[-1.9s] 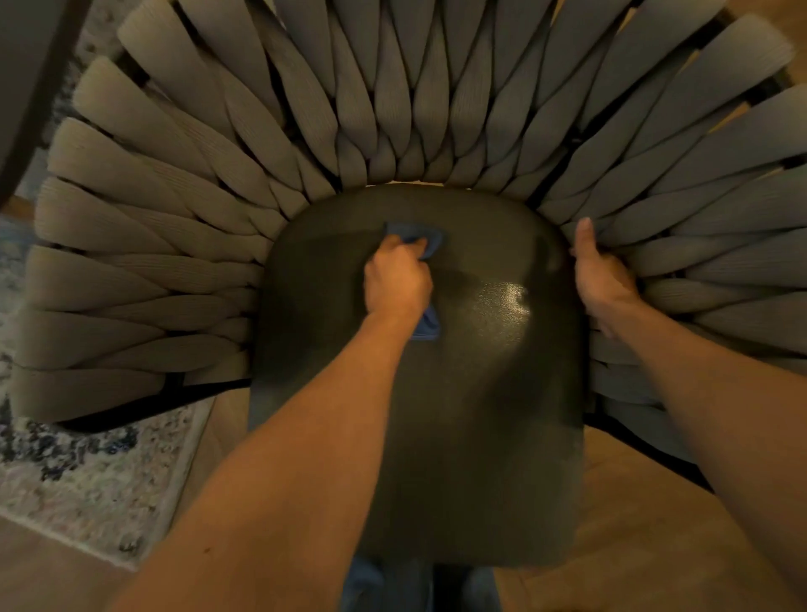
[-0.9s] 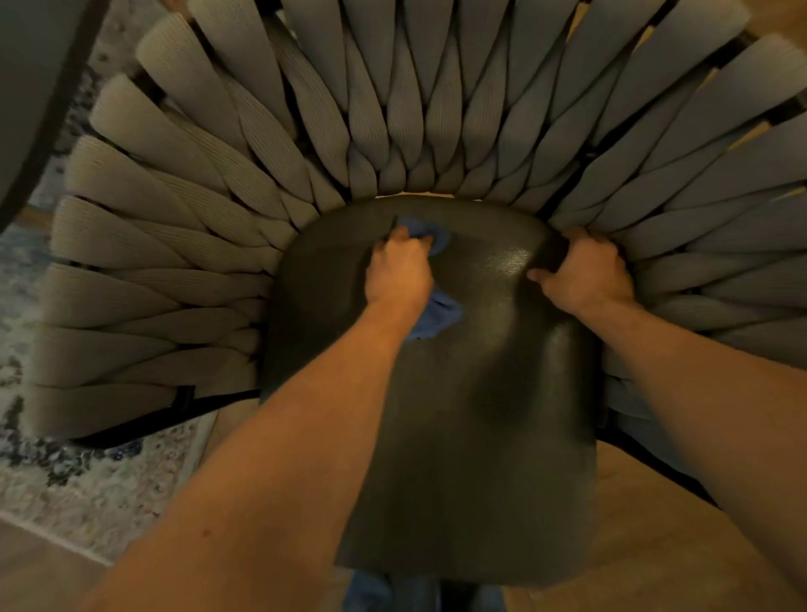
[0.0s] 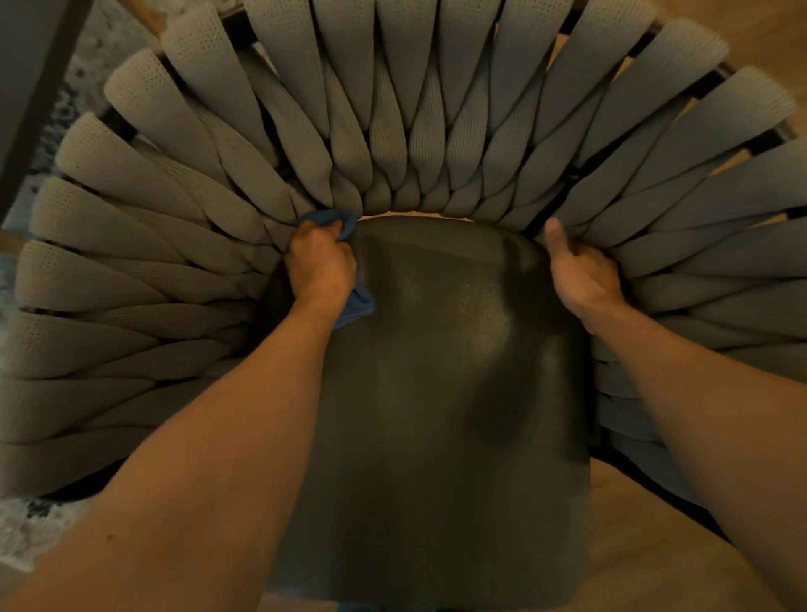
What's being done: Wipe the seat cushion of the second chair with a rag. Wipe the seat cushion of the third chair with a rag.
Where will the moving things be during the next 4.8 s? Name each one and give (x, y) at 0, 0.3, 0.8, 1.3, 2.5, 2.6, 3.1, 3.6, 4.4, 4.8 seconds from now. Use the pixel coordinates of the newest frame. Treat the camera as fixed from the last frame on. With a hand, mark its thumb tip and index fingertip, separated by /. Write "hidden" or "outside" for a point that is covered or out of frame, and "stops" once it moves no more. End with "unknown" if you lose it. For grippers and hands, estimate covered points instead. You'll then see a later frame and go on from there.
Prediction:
blue rag: (356, 293) (426, 216) (520, 350) (561, 429) outside outside hidden hidden hidden outside
left hand: (333, 239)/(336, 223) (419, 230)/(423, 210) (566, 290)/(557, 281) (540, 411)/(560, 414) outside unknown
right hand: (553, 220)/(555, 243) (564, 223)/(563, 239) (590, 280)/(589, 284) (640, 403)/(624, 396) outside outside unknown

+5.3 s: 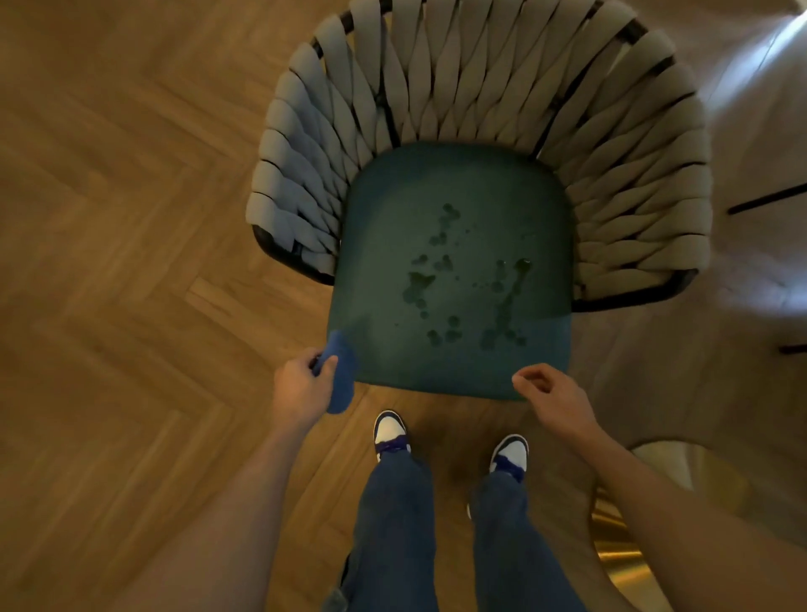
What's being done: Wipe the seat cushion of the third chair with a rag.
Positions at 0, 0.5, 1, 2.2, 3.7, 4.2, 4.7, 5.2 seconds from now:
blue rag: (339, 372) (334, 339) (432, 350) (485, 350) (495, 316) (551, 314) (452, 321) (357, 323)
left hand: (332, 355)/(333, 368) (341, 353)/(335, 334) (429, 363)/(432, 343) (475, 349)/(480, 331) (504, 331)/(503, 310) (560, 336)/(561, 323) (440, 315)/(447, 295) (343, 305)/(349, 286)
right hand: (514, 378)/(514, 380) (537, 361)/(556, 352) (554, 365)/(561, 350) (536, 351)/(561, 333) (591, 297)/(571, 308) (569, 292)/(564, 304) (524, 313)/(561, 293) (526, 315)/(566, 283)

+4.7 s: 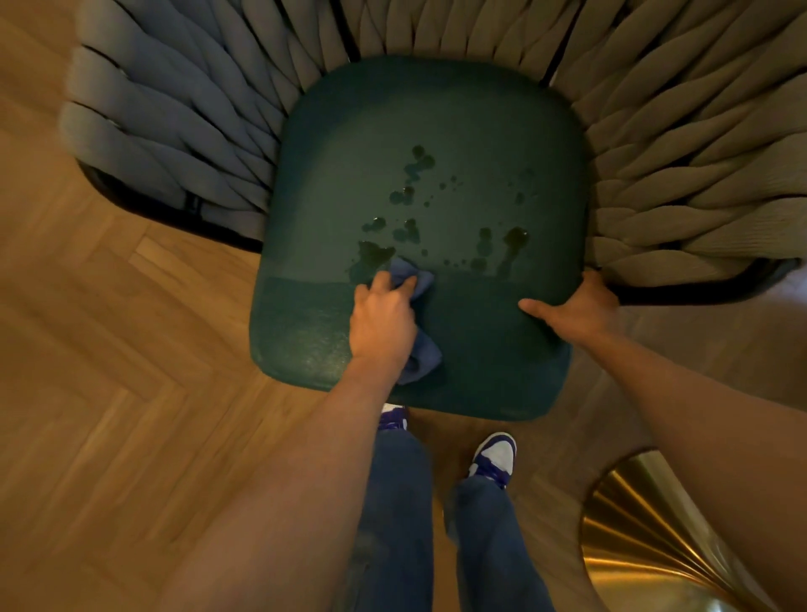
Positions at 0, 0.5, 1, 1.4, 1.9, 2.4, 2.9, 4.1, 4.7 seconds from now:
blue rag: (416, 309) (291, 307) (394, 257) (531, 266) (528, 265) (365, 282) (297, 275) (557, 226) (424, 262)
left hand: (400, 301)/(411, 273) (270, 282)/(281, 256) (404, 282)/(403, 256) (542, 293)/(545, 267) (515, 277)/(522, 262) (343, 255)/(356, 226) (275, 244)/(280, 220) (573, 262)/(568, 252) (405, 223)/(418, 200)
right hand: (515, 302)/(567, 276) (517, 305)/(576, 263) (589, 221)/(568, 254) (600, 220)/(563, 252) (557, 245)/(571, 264) (512, 271)/(573, 245) (510, 272)/(566, 249) (585, 189)/(570, 233) (525, 232)/(582, 226)

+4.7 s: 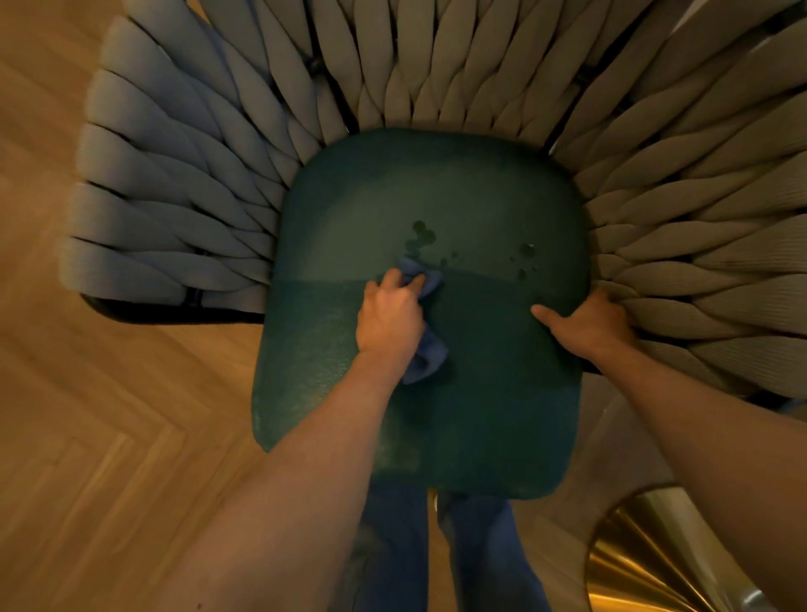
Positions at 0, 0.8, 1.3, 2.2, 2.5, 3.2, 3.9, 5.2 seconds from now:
blue rag: (427, 338) (321, 318) (520, 268) (436, 302) (337, 284) (418, 217) (554, 222) (339, 231)
left hand: (408, 300)/(420, 274) (306, 285)/(302, 261) (523, 301)/(528, 277) (419, 263)/(429, 240) (314, 251)/(325, 224) (427, 247)/(431, 223) (565, 247)/(564, 236) (324, 182)/(323, 165)
right hand: (529, 306)/(584, 295) (545, 266)/(578, 275) (612, 224)/(580, 264) (536, 277)/(590, 262) (532, 282)/(583, 245) (601, 170)/(591, 218) (586, 201)/(582, 228) (548, 188)/(578, 193)

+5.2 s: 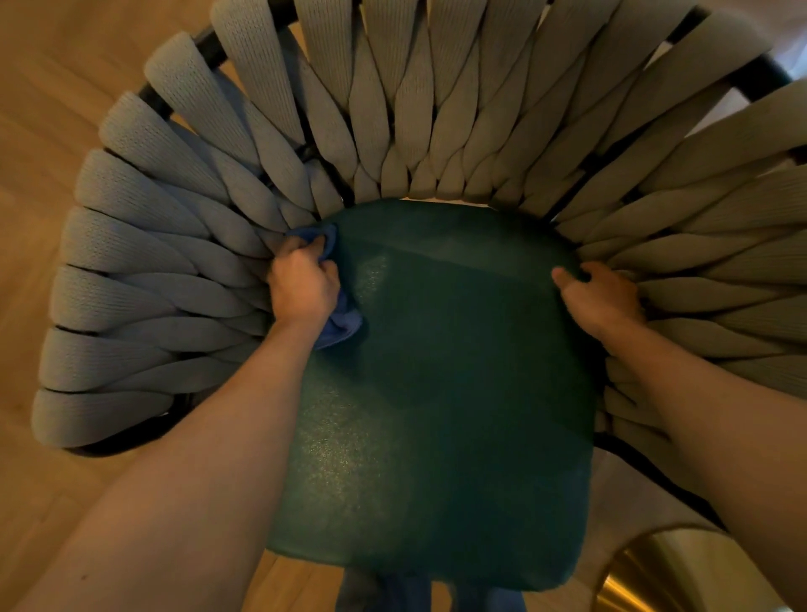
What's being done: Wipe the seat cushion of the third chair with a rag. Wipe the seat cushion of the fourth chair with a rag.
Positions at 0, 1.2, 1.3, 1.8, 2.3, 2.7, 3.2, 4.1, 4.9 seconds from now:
blue rag: (338, 309) (510, 211) (555, 232) (577, 293) (577, 412) (636, 537) outside outside outside
left hand: (321, 261)/(320, 241) (517, 245)/(527, 229) (553, 264)/(567, 249) (588, 342)/(588, 333) (568, 402)/(579, 412) (622, 517)/(641, 521) outside outside outside
right hand: (554, 267)/(583, 265) (601, 243)/(598, 267) (602, 247)/(597, 272) (610, 300)/(593, 321) (621, 384)/(596, 413) (751, 559)/(692, 533) outside outside outside

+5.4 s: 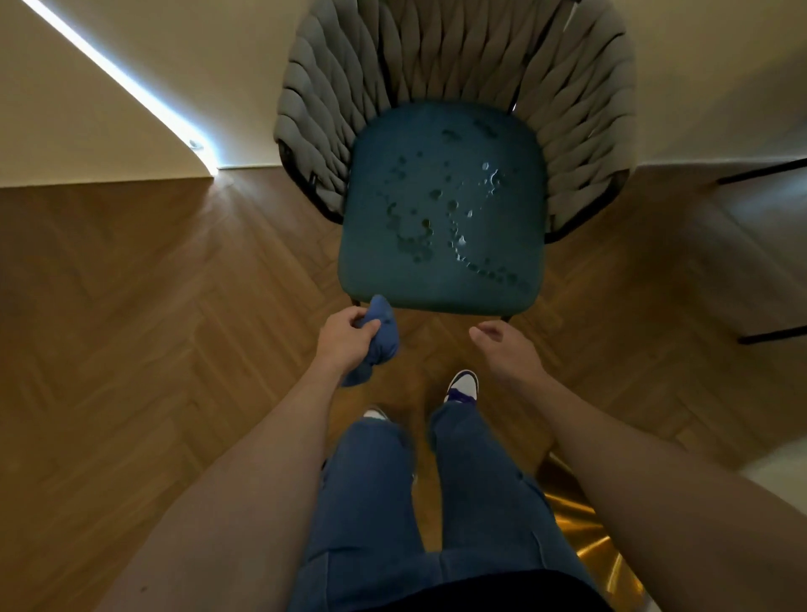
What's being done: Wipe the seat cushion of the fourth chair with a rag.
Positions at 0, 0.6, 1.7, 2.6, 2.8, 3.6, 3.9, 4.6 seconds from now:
blue rag: (380, 338) (339, 266) (524, 280) (434, 282) (403, 277) (354, 235) (404, 233) (519, 249)
left hand: (376, 320)/(377, 321) (338, 269)/(337, 267) (541, 288)/(543, 288) (417, 272)/(417, 266) (382, 269)/(384, 263) (353, 239)/(353, 233) (414, 240)/(415, 229) (545, 256)/(547, 242)
right hand: (472, 329)/(477, 326) (496, 278)/(512, 278) (554, 249)/(534, 275) (497, 259)/(536, 248) (493, 263)/(536, 249) (499, 256)/(539, 249) (524, 227)/(537, 247) (560, 227)/(546, 250)

